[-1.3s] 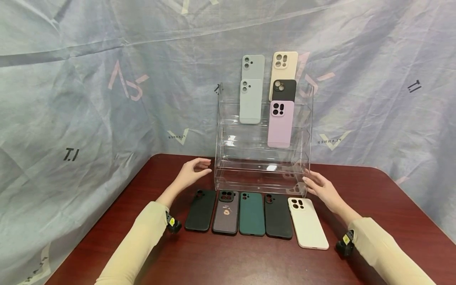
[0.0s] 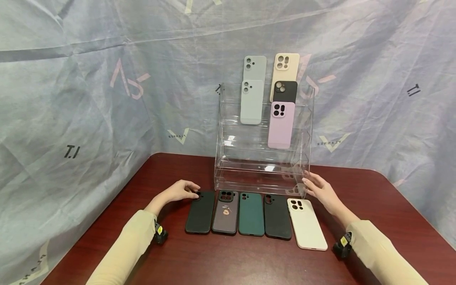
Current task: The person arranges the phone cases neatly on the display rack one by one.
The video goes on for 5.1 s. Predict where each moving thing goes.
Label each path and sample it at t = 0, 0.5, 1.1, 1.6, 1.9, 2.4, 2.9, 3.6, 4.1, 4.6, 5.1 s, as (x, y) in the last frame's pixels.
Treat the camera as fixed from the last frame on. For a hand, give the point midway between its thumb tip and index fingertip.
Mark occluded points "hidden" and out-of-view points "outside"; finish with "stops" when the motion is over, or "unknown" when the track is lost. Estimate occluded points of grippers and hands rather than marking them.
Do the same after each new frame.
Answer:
plain black phone case: (200, 212) (200, 212) (202, 208) (203, 197) (208, 189) (216, 176) (225, 156) (235, 132) (241, 118) (246, 120) (250, 126)
left hand: (201, 194) (201, 194) (203, 185) (202, 175) (204, 167) (211, 155) (218, 136) (229, 112) (235, 100) (242, 104) (244, 108)

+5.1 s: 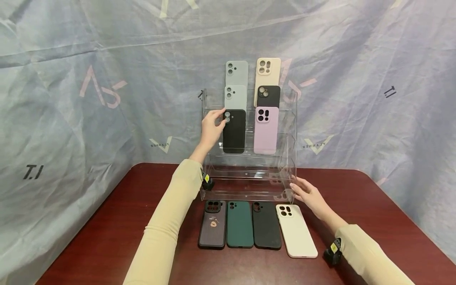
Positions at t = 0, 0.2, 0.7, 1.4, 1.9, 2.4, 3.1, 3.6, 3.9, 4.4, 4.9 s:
left hand: (228, 114) (225, 116) (220, 126) (216, 156) (212, 176) (212, 187) (216, 202) (212, 202) (212, 205) stops

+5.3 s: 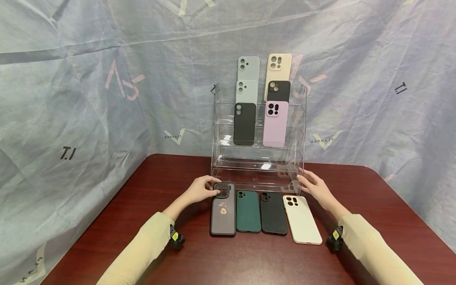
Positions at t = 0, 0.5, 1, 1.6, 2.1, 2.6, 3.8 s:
dark purple phone case with cartoon print: (223, 209) (223, 199) (230, 180) (247, 157) (264, 142) (269, 138) (273, 146)
left hand: (222, 187) (221, 177) (228, 159) (244, 137) (259, 123) (266, 121) (260, 137)

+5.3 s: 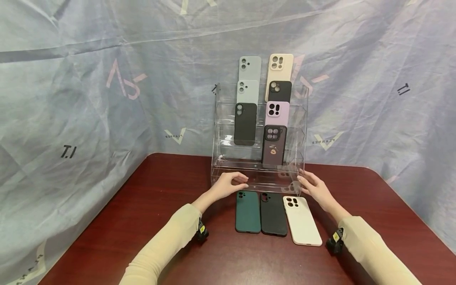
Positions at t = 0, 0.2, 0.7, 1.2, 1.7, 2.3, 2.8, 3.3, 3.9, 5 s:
dark green phone case: (248, 212) (248, 212) (248, 212) (240, 218) (238, 223) (239, 227) (238, 226) (238, 213) (238, 202) (238, 166)
left hand: (251, 183) (249, 186) (246, 194) (244, 199) (242, 200) (240, 206) (239, 203) (239, 190) (238, 178) (234, 145)

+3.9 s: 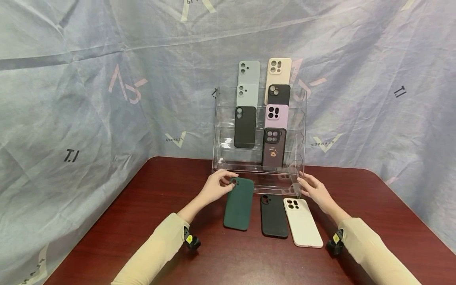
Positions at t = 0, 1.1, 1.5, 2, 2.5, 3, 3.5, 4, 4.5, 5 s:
dark green phone case: (239, 204) (238, 168) (240, 150) (240, 140) (243, 147) stops
left hand: (239, 181) (234, 148) (234, 132) (236, 125) (239, 133) (234, 136) (224, 145) (217, 154) (217, 160) (217, 162)

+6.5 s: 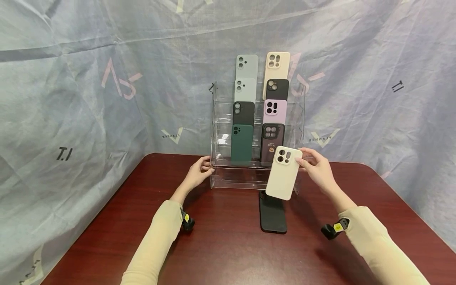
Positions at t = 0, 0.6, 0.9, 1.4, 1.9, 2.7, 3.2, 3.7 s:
cream white phone case: (284, 173) (265, 164) (253, 162) (246, 159) (241, 165) stops
right hand: (300, 154) (279, 145) (267, 143) (259, 143) (252, 148) (260, 158) (268, 176) (273, 195)

